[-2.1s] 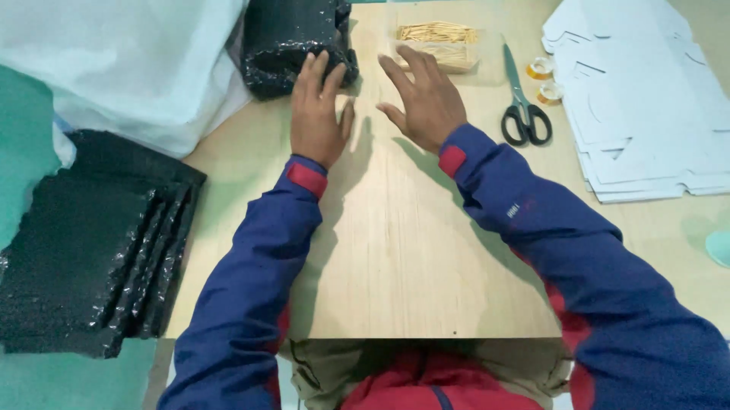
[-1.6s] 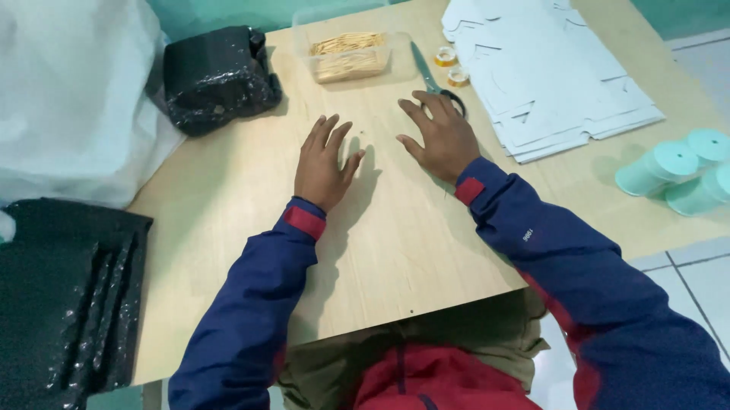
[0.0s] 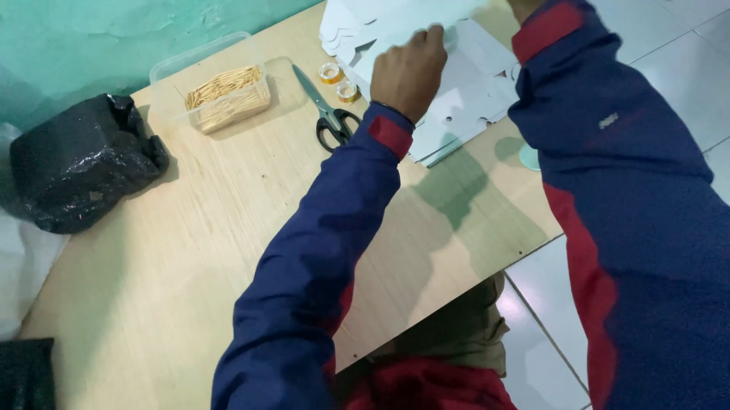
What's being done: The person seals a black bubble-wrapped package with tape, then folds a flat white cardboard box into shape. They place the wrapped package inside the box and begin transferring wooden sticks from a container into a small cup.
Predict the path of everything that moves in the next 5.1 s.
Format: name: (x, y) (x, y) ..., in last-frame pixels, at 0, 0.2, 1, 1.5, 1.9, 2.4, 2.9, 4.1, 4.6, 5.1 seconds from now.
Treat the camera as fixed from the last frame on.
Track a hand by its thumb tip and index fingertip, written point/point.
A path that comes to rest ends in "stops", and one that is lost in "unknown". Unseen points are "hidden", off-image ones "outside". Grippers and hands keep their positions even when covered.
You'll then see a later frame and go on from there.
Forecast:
white cardboard folding box: (416, 17) (381, 54) (250, 193) (286, 214) (276, 210) (269, 192) (259, 198) (253, 205) (249, 201) (248, 199)
left hand: (428, 49)/(431, 44) outside (144, 266)/(156, 264) (173, 289)/(164, 274) (282, 307)/(270, 262) (243, 256)/(248, 236) (240, 252)/(245, 230) (204, 366)/(201, 298) (209, 262)/(207, 261) (248, 250)/(248, 246)

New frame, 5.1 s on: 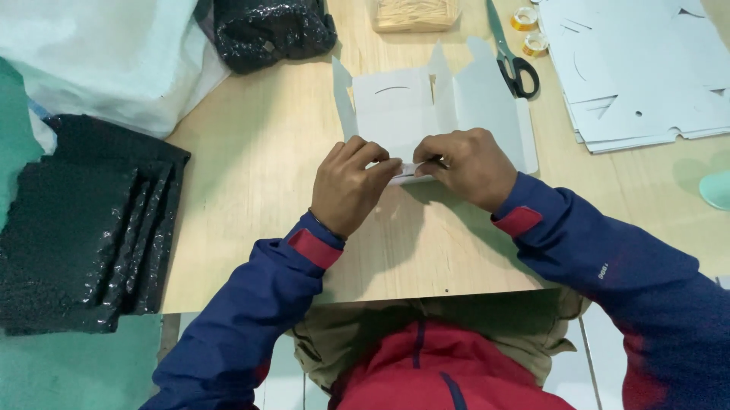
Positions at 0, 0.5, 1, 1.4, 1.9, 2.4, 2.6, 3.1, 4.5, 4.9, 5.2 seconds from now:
white cardboard folding box: (411, 120) (413, 116) (388, 166) (365, 173) (394, 157) (384, 139) (381, 124) (381, 123) (395, 121) (397, 119) (403, 116)
left hand: (397, 166)/(399, 163) (404, 169)/(403, 168) (316, 142)/(326, 151) (339, 97)/(349, 102) (405, 178)/(407, 149) (376, 187)/(383, 175) (383, 161)/(388, 146) (387, 149)/(389, 155) (361, 155)/(358, 148) (380, 155)/(381, 147) (388, 155)/(395, 150)
right hand: (421, 168)/(420, 162) (417, 174)/(424, 153) (526, 108)/(514, 90) (472, 152)/(436, 131) (447, 175)/(446, 172) (454, 177)/(451, 174) (444, 179)/(449, 169) (438, 153)/(443, 145) (441, 150)/(441, 154) (437, 154)/(437, 156) (432, 160)/(432, 160)

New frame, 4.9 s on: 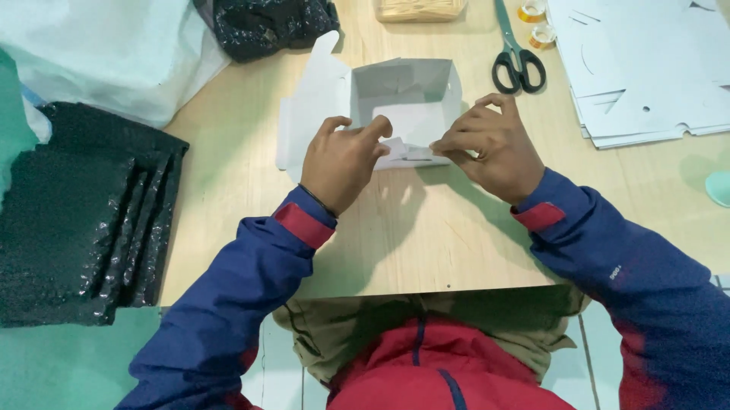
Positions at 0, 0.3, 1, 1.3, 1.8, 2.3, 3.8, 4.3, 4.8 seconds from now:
white cardboard folding box: (399, 112) (406, 108) (409, 107) (431, 128) (423, 129) (417, 130) (409, 125) stops
left hand: (382, 148)/(382, 140) (390, 148)/(397, 144) (393, 161)/(401, 159) (363, 143)/(380, 153) (329, 89)/(335, 86) (375, 80)/(349, 73) (329, 73)/(357, 68) (334, 78)/(358, 77) (351, 110)/(362, 116)
right hand: (440, 147)/(440, 150) (435, 154)/(435, 154) (428, 154)/(427, 148) (465, 49)/(486, 47) (515, 23)/(507, 46) (476, 62)/(487, 44) (472, 133)/(479, 77) (475, 132)/(470, 98) (478, 129)/(468, 95)

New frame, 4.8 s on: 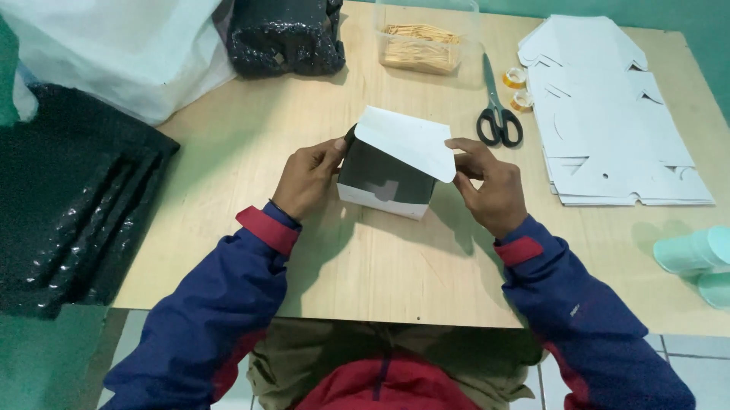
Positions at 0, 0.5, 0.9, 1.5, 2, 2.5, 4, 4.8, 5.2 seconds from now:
white cardboard folding box: (394, 163) (399, 162) (398, 161) (400, 159) (405, 146) (400, 150) (408, 151) (398, 160) (396, 163)
left hand: (343, 139)/(352, 146) (341, 141)/(350, 154) (356, 135)/(355, 150) (378, 180)/(346, 133) (375, 198)/(357, 136) (360, 134)/(347, 123) (436, 219)/(436, 199) (355, 150)/(348, 143) (357, 153)/(347, 154)
right hand: (455, 172)/(448, 142) (465, 162)/(448, 140) (437, 188)/(447, 144) (456, 141)/(457, 126) (470, 58)/(490, 49) (467, 88)/(504, 64) (468, 106)/(471, 100) (446, 157)/(449, 148) (442, 162)/(445, 161)

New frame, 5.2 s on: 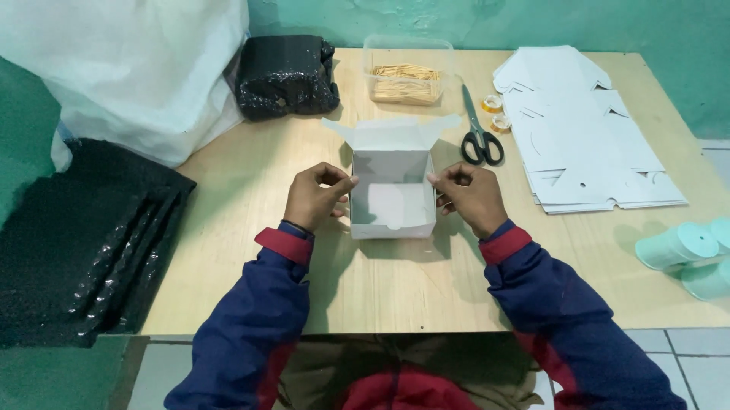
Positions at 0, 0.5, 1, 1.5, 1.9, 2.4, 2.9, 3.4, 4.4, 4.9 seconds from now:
white cardboard folding box: (392, 184) (395, 185) (353, 105) (314, 62) (315, 58) (298, 17) (317, 29) (290, 41) (283, 43) (282, 39)
left hand: (357, 179)/(348, 180) (353, 184)/(347, 188) (304, 106)/(299, 103) (270, 57)/(262, 62) (271, 49)/(263, 55) (267, 34)/(257, 19) (286, 44)/(277, 20) (256, 53)/(231, 30) (257, 62)/(248, 38) (252, 76)/(230, 36)
right hand: (433, 181)/(436, 180) (434, 186)/(439, 189) (402, 114)/(407, 117) (344, 94)/(362, 53) (354, 100)/(357, 82) (327, 62)/(334, 59) (345, 59)/(347, 52) (306, 65)/(308, 45) (330, 65)/(308, 48) (307, 73)/(287, 43)

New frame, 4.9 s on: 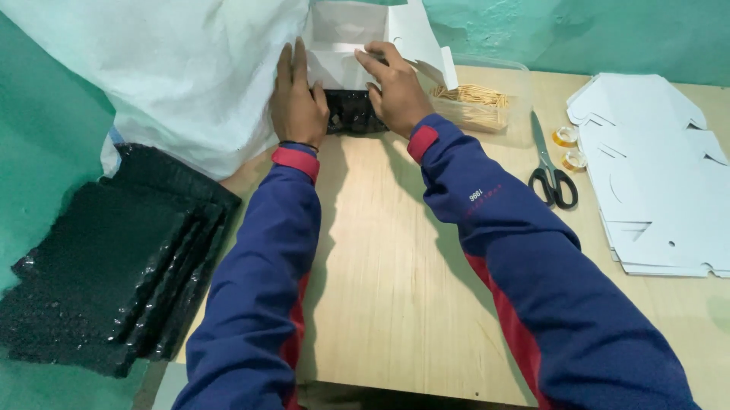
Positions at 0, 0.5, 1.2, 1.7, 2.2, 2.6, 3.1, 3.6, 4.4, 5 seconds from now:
white cardboard folding box: (351, 46) (352, 46) (350, 58) (333, 67) stops
clear plastic container of wooden sticks: (477, 104) (477, 104) (477, 104) (477, 104) (469, 105) (474, 129) (480, 165) (484, 177) (508, 193) (508, 193)
left hand: (314, 82)/(298, 40) (327, 91)/(320, 40) (333, 91)/(325, 39) (415, 106)/(409, 88) (422, 123)/(422, 88) (425, 147)/(429, 115) (430, 182)/(432, 174) (429, 190)/(433, 181) (661, 269)/(686, 238) outside
right hand: (373, 83)/(357, 51) (372, 89)/(353, 57) (381, 109)/(361, 83) (530, 94)/(539, 78) (504, 104)/(514, 93) (500, 139)/(516, 119) (512, 188)/(524, 170) (518, 201)/(530, 180) (677, 265)/outside outside

